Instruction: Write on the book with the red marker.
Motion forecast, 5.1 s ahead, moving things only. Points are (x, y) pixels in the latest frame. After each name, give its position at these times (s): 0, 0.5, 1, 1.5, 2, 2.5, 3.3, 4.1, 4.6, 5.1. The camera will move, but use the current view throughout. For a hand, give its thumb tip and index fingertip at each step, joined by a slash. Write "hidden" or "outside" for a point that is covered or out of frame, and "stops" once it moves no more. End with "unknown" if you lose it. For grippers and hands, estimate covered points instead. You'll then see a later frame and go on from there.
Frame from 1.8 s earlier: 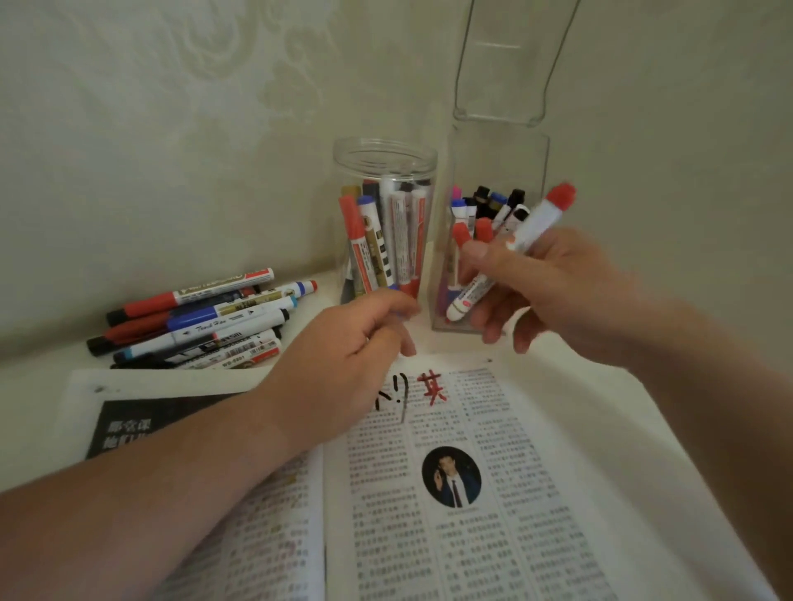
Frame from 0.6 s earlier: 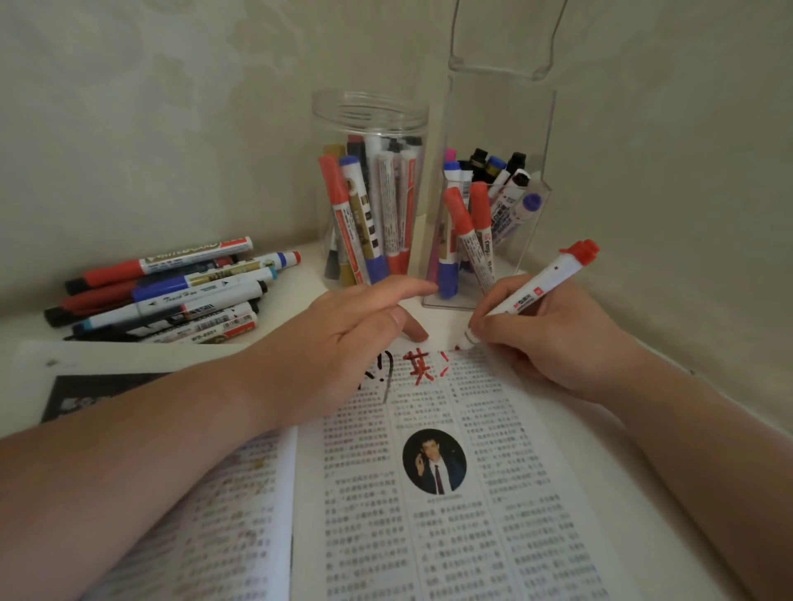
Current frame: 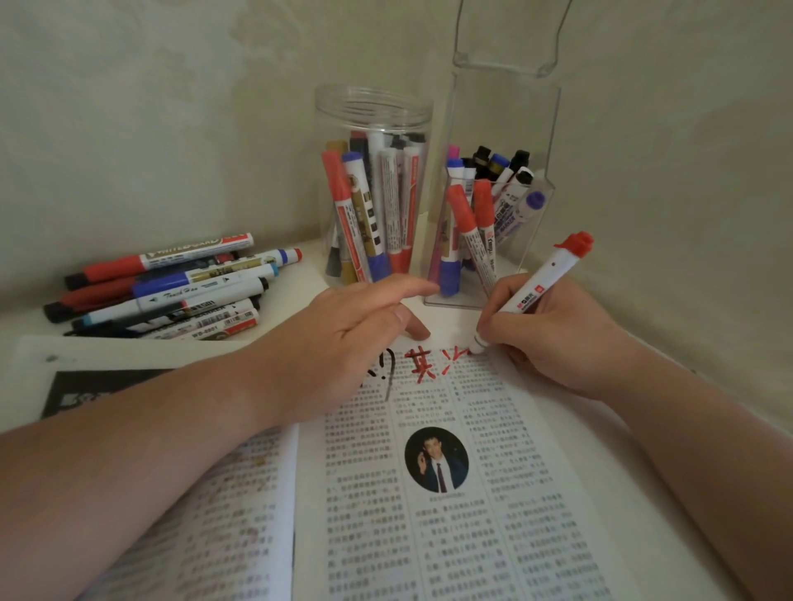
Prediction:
retractable red and white marker: (535, 288) (536, 295) (570, 283) (528, 219) (440, 203) (363, 255) (399, 50) (369, 194) stops
red whiteboard marker: (486, 229) (486, 229) (486, 229) (486, 229) (486, 229) (486, 229) (486, 229) (477, 219) (494, 67) (371, 255)
red marker cap: (483, 202) (483, 202) (483, 202) (483, 202) (483, 202) (483, 202) (483, 202) (476, 199) (534, 10) hidden
left hand: (402, 295)/(444, 285) (404, 298)/(443, 287) (403, 300)/(445, 290) (340, 234)/(390, 258) (329, 222)/(363, 272) (405, 296)/(413, 269) (376, 287)/(383, 289) (377, 281)/(377, 287) (370, 264)/(380, 252) (322, 211)/(382, 255)
right hand: (475, 329)/(488, 335) (478, 336)/(484, 340) (531, 263)/(516, 312) (583, 93)/(526, 239) (425, 182)/(418, 214) (349, 266)/(365, 223) outside (477, 209)/(460, 186) outside (342, 304)/(335, 311)

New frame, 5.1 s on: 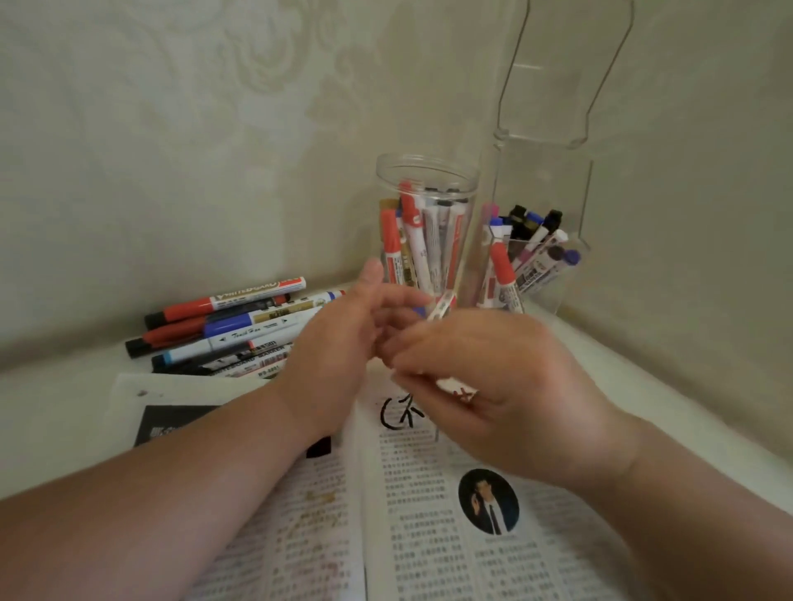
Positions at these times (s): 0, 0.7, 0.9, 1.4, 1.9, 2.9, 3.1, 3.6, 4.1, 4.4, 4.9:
red whiteboard marker: (436, 312) (446, 322) (460, 313) (512, 343) (455, 502) (506, 387) (495, 383) (479, 394) (483, 391) (480, 396) (475, 394)
left hand: (387, 269)/(435, 306) (451, 343)/(457, 325) (448, 327)/(451, 339) (366, 341)/(392, 314) (354, 366)/(372, 330) (443, 503)/(436, 407) (412, 534)/(405, 398) (452, 503)/(380, 420) (456, 519)/(442, 382) (452, 519)/(437, 384) (446, 523)/(435, 383)
right hand: (409, 355)/(403, 361) (429, 318)/(416, 313) (446, 290)/(438, 317) (463, 275)/(459, 304) (371, 460)/(424, 461) (449, 425)/(456, 406) (437, 429)/(447, 415) (431, 418)/(445, 423) (431, 410)/(445, 413) (428, 416)/(439, 423) (433, 418)/(444, 423)

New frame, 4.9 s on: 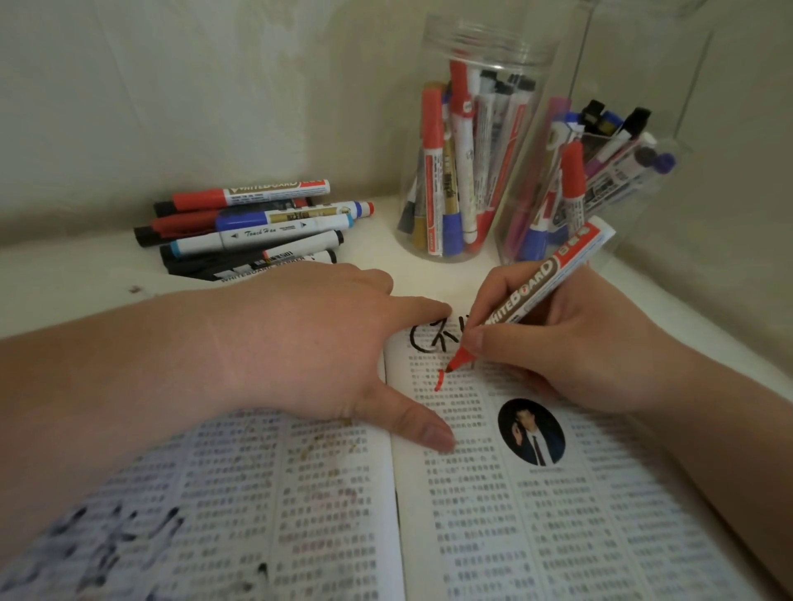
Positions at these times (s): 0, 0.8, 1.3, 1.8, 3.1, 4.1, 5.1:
red whiteboard marker: (530, 292) (537, 294) (537, 306) (541, 298) (573, 295) (574, 302) (604, 254)
red marker cap: hidden hidden hidden hidden hidden (449, 314) (463, 327)
left hand: (464, 448)/(466, 306) (463, 450)/(462, 302) (463, 450)/(461, 301) (461, 452)/(463, 302) (505, 484)/(504, 296) (446, 331)/(510, 261) (477, 351)/(518, 186)
right hand: (461, 339)/(474, 343) (468, 354)/(485, 353) (461, 360)/(474, 359) (465, 355)/(485, 356) (504, 346)/(513, 338) (502, 360)/(515, 353) (513, 319)/(516, 302)

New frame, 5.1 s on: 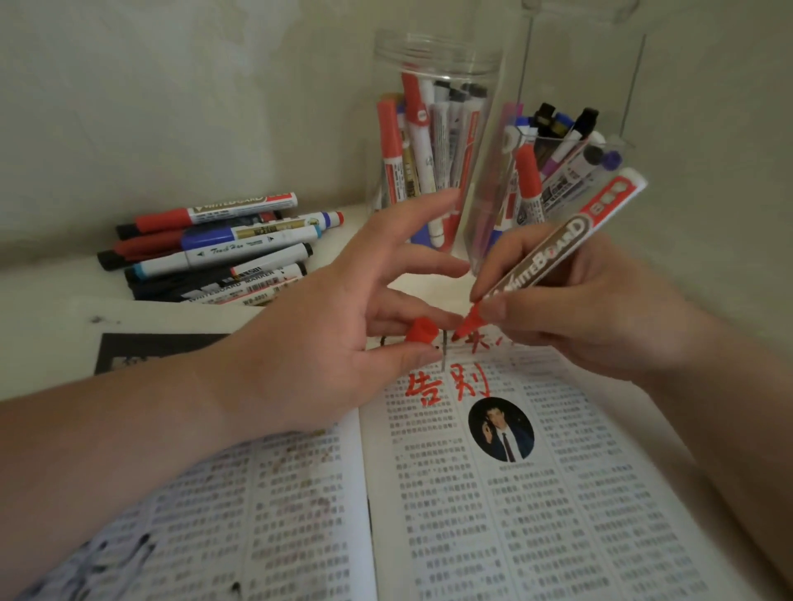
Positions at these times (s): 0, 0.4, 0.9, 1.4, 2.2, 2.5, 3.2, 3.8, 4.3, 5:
red whiteboard marker: (551, 253) (504, 270) (467, 269) (437, 277) (210, 218) (214, 231) (209, 240) stops
red whiteboard marker: (533, 202) (533, 202) (533, 202) (533, 202) (533, 202) (533, 202) (533, 202) (529, 198) (694, 8) (405, 203)
red marker cap: (421, 332) (424, 351) (420, 342) (414, 343) hidden hidden (151, 254) stops
red marker cap: (528, 171) (528, 171) (528, 171) (528, 171) (528, 171) (528, 171) (528, 171) (534, 153) outside (443, 262)
left hand: (443, 353)/(467, 193) (446, 371)/(472, 196) (453, 365)/(462, 193) (441, 360)/(447, 207) (176, 242)/(175, 224) (204, 226)/(189, 217) (464, 302)/(430, 306) (427, 266)/(435, 269) (460, 247)/(469, 215) (450, 207)/(452, 214)
right hand: (474, 320)/(476, 303) (440, 325)/(439, 329) (416, 296)/(419, 290) (387, 310)/(402, 309) (261, 187)/(247, 189) (265, 197)/(262, 174) (579, 52)/(564, 45) (530, 163)/(531, 132) outside (447, 244)/(454, 262)

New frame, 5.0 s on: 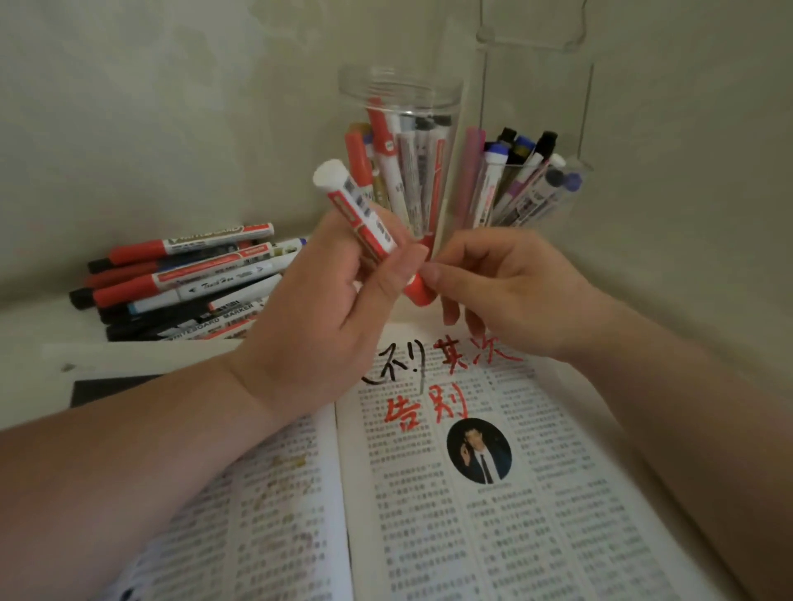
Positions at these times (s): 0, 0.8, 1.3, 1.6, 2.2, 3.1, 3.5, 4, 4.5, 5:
red whiteboard marker: (374, 233) (429, 248) (604, 176) (556, 310) (557, 307) (550, 307) (550, 313) (553, 319) (556, 325) (564, 290)
red marker cap: (415, 288) (387, 295) (369, 300) (397, 296) (431, 336) (442, 342) (442, 338) (441, 338) (430, 339) (441, 340)
left hand: (414, 240)/(418, 244) (432, 270)/(444, 281) (396, 312)/(418, 263) (389, 313)/(439, 283) (445, 354)/(454, 323) (453, 357)/(467, 316) (446, 357)/(467, 313) (444, 358)/(464, 312) (433, 359)/(463, 312) (451, 365)/(467, 290)
right hand: (418, 270)/(426, 287) (408, 248)/(426, 246) (564, 135)/(603, 163) (527, 338)/(509, 325) (491, 360)/(490, 350) (484, 358)/(493, 358) (487, 361)/(486, 357) (491, 375)/(493, 370) (501, 384)/(503, 384) (497, 344)/(498, 327)

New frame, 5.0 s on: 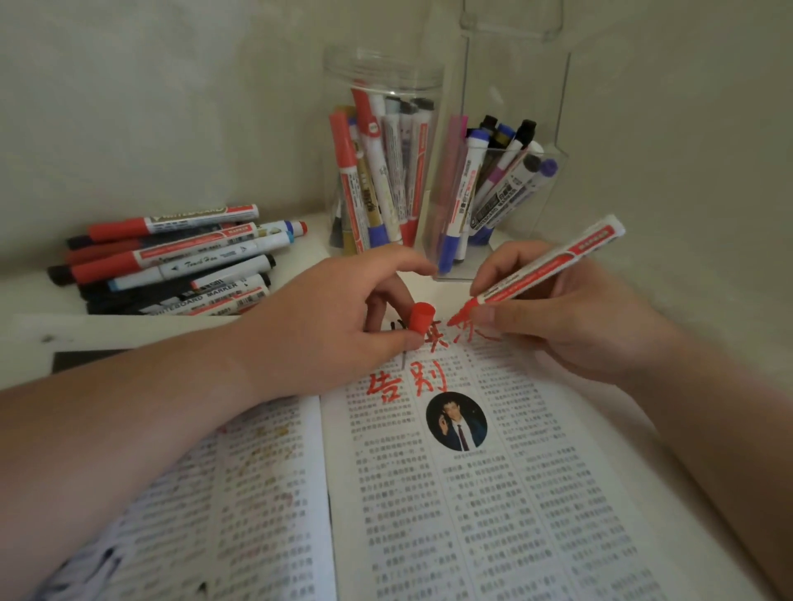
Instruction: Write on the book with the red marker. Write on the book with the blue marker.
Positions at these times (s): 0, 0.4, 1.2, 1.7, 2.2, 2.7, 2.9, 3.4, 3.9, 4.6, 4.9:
red whiteboard marker: (539, 270) (453, 236) (437, 258) (411, 206) (175, 200) (149, 239) stops
blue marker with white and gold barrel: (463, 201) (463, 201) (463, 201) (463, 201) (463, 201) (463, 201) (463, 201) (475, 201) outside (428, 225) (428, 220)
red marker cap: (421, 317) (419, 320) (392, 287) (369, 259) (108, 228) (84, 248) stops
blue marker cap: (449, 253) (449, 253) (449, 253) (449, 253) (449, 253) (449, 253) (449, 253) (456, 252) (520, 111) (392, 303) (387, 294)
left hand: (430, 340)/(447, 268) (428, 337)/(436, 246) (426, 329)/(432, 244) (387, 276)/(375, 265) outside/(18, 123) (279, 238)/(264, 247) (349, 298)/(331, 307) (385, 271)/(376, 281) (410, 233)/(409, 229) (417, 261)/(431, 236) (416, 253)/(439, 249)
right hand: (474, 320)/(475, 302) (400, 274)/(410, 273) (394, 296)/(395, 281) (389, 185)/(384, 174) (177, 158)/(195, 142) (439, 61)/(433, 71) (529, 97)/(521, 98) (517, 134)/(516, 161) outside (428, 197)/(427, 198) (413, 225)/(415, 225)

